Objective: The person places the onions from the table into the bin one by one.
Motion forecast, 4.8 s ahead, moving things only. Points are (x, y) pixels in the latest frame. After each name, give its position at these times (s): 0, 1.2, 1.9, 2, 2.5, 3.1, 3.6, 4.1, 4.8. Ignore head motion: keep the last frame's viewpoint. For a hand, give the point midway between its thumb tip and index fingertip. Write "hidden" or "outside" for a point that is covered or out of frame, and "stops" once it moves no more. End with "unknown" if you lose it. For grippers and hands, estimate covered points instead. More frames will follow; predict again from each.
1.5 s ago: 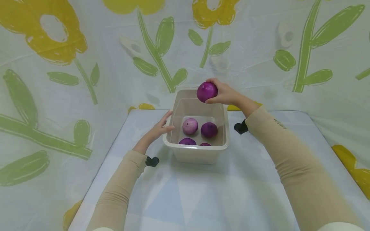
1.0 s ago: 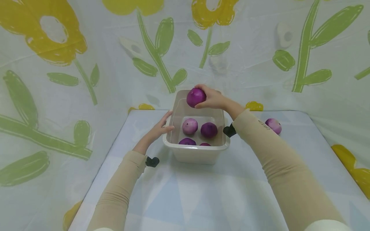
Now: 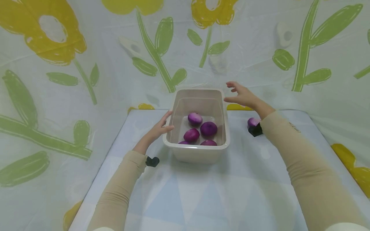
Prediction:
purple and white onion: (253, 124) (253, 125) (251, 129) (250, 130) (253, 124) (260, 112) (261, 98) (252, 85) (219, 83)
right hand: (224, 91) (249, 125) (248, 128) (247, 129) (250, 121) (257, 108) (257, 95) (246, 81) (214, 80)

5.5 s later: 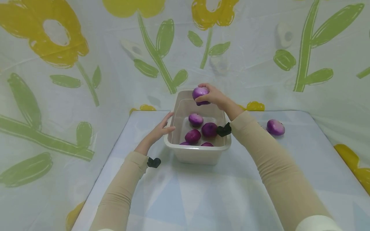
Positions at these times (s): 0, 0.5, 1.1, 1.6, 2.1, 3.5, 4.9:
purple and white onion: (201, 96) (189, 125) stops
purple and white onion: (276, 128) (276, 128) (276, 128) (276, 128) (276, 128) (274, 130) (269, 132)
right hand: (196, 93) (197, 96) (220, 90) (251, 90) (269, 104) (273, 127) (266, 128)

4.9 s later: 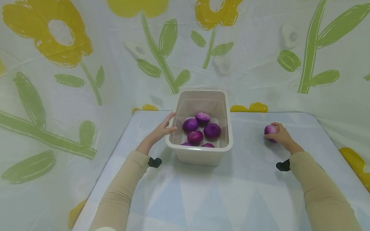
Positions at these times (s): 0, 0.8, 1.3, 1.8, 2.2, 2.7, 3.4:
purple and white onion: (272, 133) (279, 116) (278, 101) (259, 83) (233, 77) (206, 87) (202, 119)
right hand: (269, 130) (274, 111) (274, 96) (253, 77) (228, 72) (200, 84) (197, 96)

